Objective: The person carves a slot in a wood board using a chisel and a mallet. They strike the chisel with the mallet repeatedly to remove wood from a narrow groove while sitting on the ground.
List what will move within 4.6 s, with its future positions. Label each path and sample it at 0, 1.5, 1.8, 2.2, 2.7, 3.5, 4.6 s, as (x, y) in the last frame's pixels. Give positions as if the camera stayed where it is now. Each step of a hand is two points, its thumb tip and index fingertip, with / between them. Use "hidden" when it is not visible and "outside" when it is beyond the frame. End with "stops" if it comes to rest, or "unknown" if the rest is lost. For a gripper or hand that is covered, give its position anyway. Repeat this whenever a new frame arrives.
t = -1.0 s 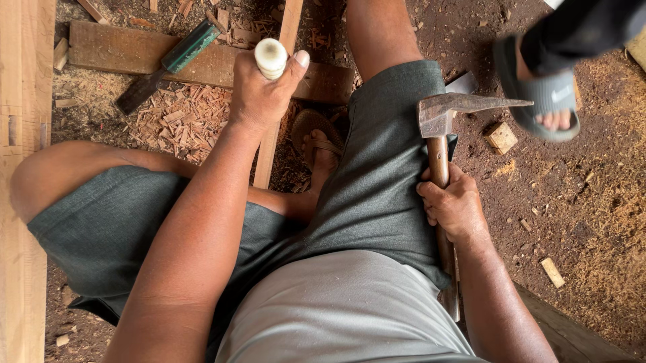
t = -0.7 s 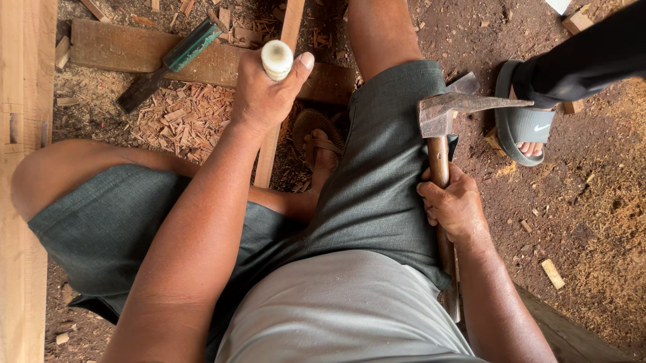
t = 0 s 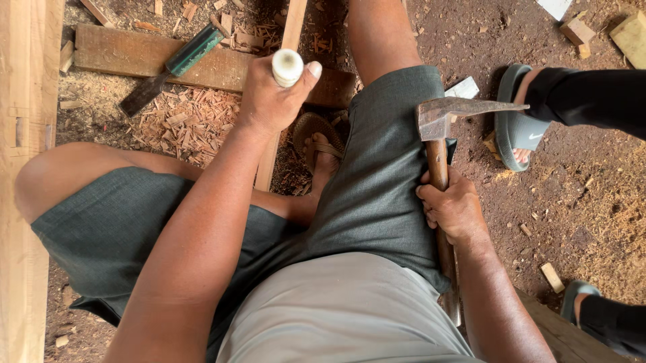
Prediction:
chisel with white handle: (287, 71) (285, 73) (291, 81) (282, 67) (287, 63) (283, 72) (275, 84)
metal-headed hammer with wooden handle: (438, 169) (432, 168) (559, 119) (364, 90) (357, 67) (342, 81) (431, 162)
left hand: (318, 65)/(304, 85) (316, 69)/(306, 84) (319, 76)/(310, 86) (308, 66)/(304, 66) (312, 68)/(302, 71) (310, 76)/(303, 78) (302, 78)/(288, 92)
right hand: (418, 189)/(424, 181) (417, 186)/(424, 175) (471, 134)/(489, 126) (366, 123)/(380, 108) (379, 97)/(386, 86) (356, 109)/(367, 96) (418, 176)/(429, 176)

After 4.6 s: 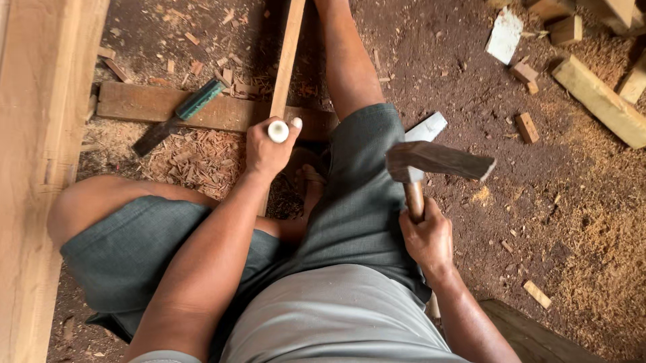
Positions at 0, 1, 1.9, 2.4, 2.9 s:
chisel with white handle: (278, 132) (251, 115) (265, 121) (238, 116) (260, 126)
left hand: (300, 127)/(289, 138) (276, 105)/(267, 117) (287, 105)/(276, 124) (221, 79)/(231, 89) (249, 77)/(254, 97)
right hand: (403, 209)/(413, 209) (410, 207)/(415, 198) (409, 211)/(413, 200) (410, 212)/(413, 200) (403, 201)/(411, 193)

